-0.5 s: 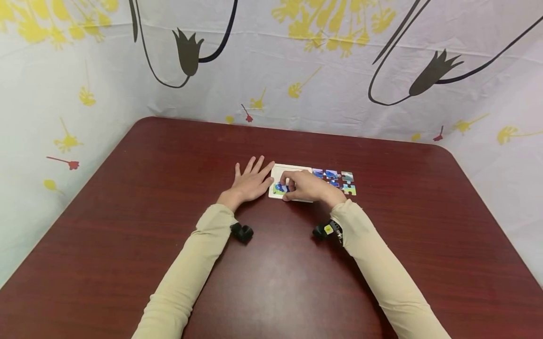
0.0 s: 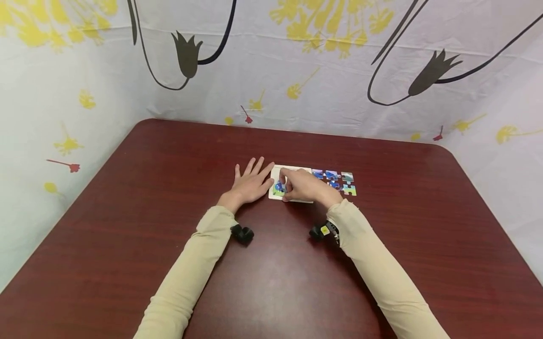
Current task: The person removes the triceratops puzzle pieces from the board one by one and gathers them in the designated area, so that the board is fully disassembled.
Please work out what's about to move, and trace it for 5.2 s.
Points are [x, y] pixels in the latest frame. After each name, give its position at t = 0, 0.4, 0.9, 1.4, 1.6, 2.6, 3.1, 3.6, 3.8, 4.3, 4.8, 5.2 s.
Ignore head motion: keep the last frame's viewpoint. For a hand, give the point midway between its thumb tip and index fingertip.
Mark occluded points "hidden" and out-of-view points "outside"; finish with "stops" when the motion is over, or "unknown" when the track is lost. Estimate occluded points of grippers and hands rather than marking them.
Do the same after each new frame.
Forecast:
green and blue corner puzzle piece: [280, 189] [280, 190] [319, 197] stops
mostly blue edge puzzle piece: hidden hidden [292, 194] [292, 194] [292, 194] [291, 195] [291, 194] [318, 183] [335, 194] [337, 201] stops
right hand: [286, 192] [288, 191] [328, 199] [329, 202] [329, 203] [299, 195] [300, 195] [328, 185] [346, 195] [347, 202] [345, 198] [314, 195]

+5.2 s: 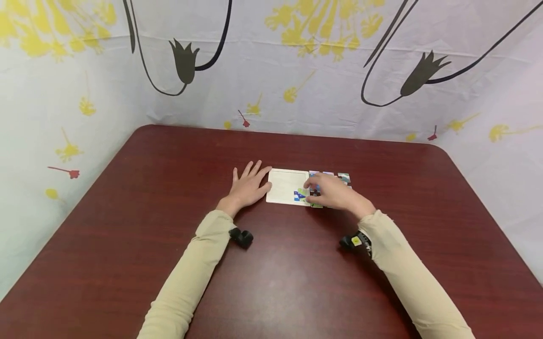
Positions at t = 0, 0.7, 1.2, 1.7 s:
blue and lime corner puzzle piece: [300, 196] [299, 195] [320, 189] [352, 202]
right hand: [312, 195] [307, 197] [329, 192] [361, 204]

